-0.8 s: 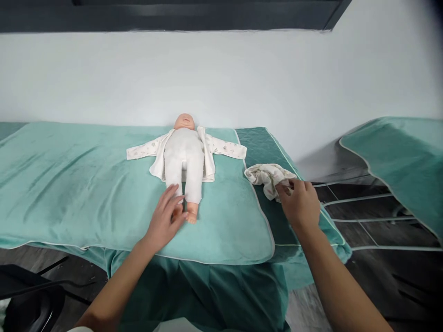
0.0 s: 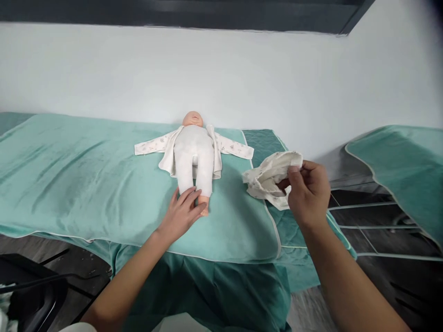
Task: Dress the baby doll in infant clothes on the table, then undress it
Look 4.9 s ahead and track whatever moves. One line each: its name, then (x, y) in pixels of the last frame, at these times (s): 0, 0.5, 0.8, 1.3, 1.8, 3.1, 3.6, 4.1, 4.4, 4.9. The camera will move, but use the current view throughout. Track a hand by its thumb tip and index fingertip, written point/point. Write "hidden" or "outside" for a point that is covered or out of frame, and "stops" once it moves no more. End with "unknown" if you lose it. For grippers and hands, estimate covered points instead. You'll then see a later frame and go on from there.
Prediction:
white printed baby pants: (274, 178) (232, 184) (211, 174) (186, 158) (181, 169) (183, 194) (183, 192) (191, 196) (194, 218) (198, 215)
left hand: (200, 213)/(206, 206) (217, 216)/(214, 186) (193, 146)/(187, 146) (153, 88)/(139, 80) (180, 109)/(172, 116) (191, 155)/(193, 152) (186, 154)/(193, 151) unknown
right hand: (292, 165)/(291, 166) (236, 161)/(238, 163) (226, 121)/(219, 115) (211, 100)/(222, 117) (198, 109)/(203, 138) (192, 164)/(188, 167) (193, 179)/(187, 176) (213, 168)/(203, 166) (207, 207)/(204, 201) (217, 200)/(218, 201)

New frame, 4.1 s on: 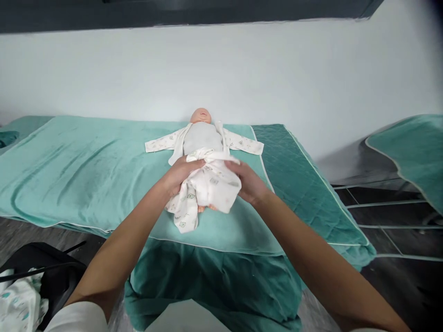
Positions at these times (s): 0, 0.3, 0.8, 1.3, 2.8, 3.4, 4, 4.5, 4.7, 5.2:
white printed baby pants: (204, 187) (206, 210) (207, 208) (206, 186) (200, 185) (203, 182) (201, 191) (210, 209) (208, 215) (203, 215)
right hand: (224, 161)/(213, 160) (217, 200)/(214, 195) (227, 194)/(228, 195) (228, 169)/(229, 170) (199, 158)/(197, 157) (201, 162)/(199, 158) (194, 175)/(197, 173) (204, 187)/(202, 188) (202, 191)/(201, 191) (198, 198)/(201, 193)

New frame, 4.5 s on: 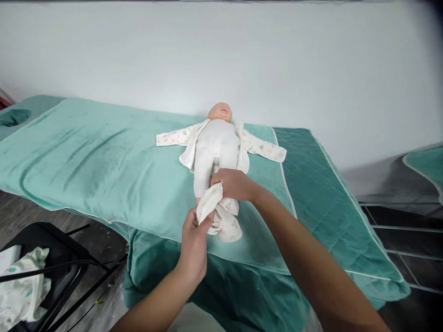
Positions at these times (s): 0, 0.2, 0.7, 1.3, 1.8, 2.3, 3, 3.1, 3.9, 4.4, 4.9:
white printed baby pants: (219, 213) (215, 218) (210, 218) (210, 214) (207, 203) (209, 188) stops
left hand: (214, 212)/(211, 211) (202, 222)/(198, 224) (195, 216)/(194, 217) (196, 203)/(195, 207) (191, 182)/(193, 184) (197, 163)/(197, 160) (196, 168)/(196, 168) (187, 163)/(193, 168) (192, 146)/(189, 147) (168, 139)/(166, 143) (165, 147)/(164, 144)
right hand: (216, 190)/(214, 192) (214, 194)/(213, 195) (209, 201)/(212, 196) (210, 198)/(211, 193) (212, 190)/(214, 187) (215, 175)/(217, 173) (230, 160)/(230, 170) (233, 160)/(234, 171) (240, 155)/(246, 155) (269, 156)/(269, 161) (280, 167)/(281, 166)

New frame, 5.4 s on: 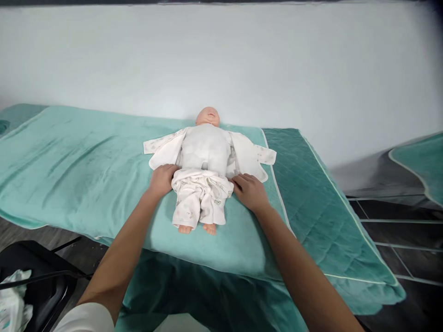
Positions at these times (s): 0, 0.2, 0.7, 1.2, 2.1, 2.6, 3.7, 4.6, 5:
white printed baby pants: (201, 196) (201, 196) (200, 201) (199, 202) (197, 204) (199, 194) (203, 188) (209, 183) (208, 184)
left hand: (179, 176)/(179, 175) (179, 171)/(179, 173) (182, 186)/(183, 185) (183, 186)/(180, 184) (189, 191)/(189, 189) (182, 164)/(177, 168) (187, 155)/(184, 157) (188, 164)/(193, 155) (189, 164)/(194, 157)
right hand: (230, 181)/(231, 186) (230, 180)/(231, 185) (221, 195)/(222, 190) (214, 195)/(210, 189) (206, 189)/(205, 189) (210, 172)/(213, 174) (222, 168)/(224, 166) (230, 153)/(224, 159) (227, 160)/(221, 160)

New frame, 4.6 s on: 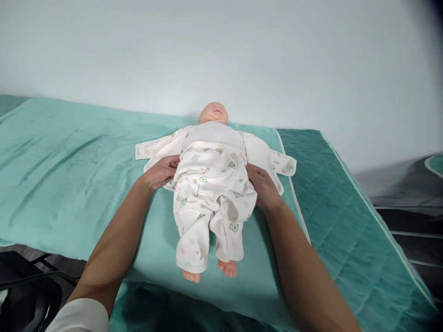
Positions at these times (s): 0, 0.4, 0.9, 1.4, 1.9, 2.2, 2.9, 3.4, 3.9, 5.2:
left hand: (187, 177)/(193, 164) (188, 176)/(194, 166) (194, 160)/(192, 161) (200, 166)/(199, 164) (203, 165)/(201, 162) (203, 164)/(204, 158) (193, 159)/(191, 156) (199, 158)/(198, 157) (197, 134)/(194, 138) (184, 145)/(184, 147)
right hand: (240, 165)/(232, 171) (236, 174)/(228, 171) (234, 168)/(227, 166) (234, 175)/(228, 168) (229, 170)/(231, 164) (228, 167)/(235, 161) (237, 162)/(240, 160) (231, 162)/(234, 158) (217, 150)/(229, 158) (234, 143)/(241, 155)

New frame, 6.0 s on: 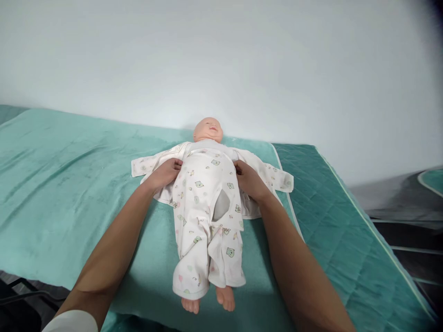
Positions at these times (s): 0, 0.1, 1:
left hand: (185, 174)/(186, 168) (185, 176)/(188, 170) (188, 182)/(197, 169)

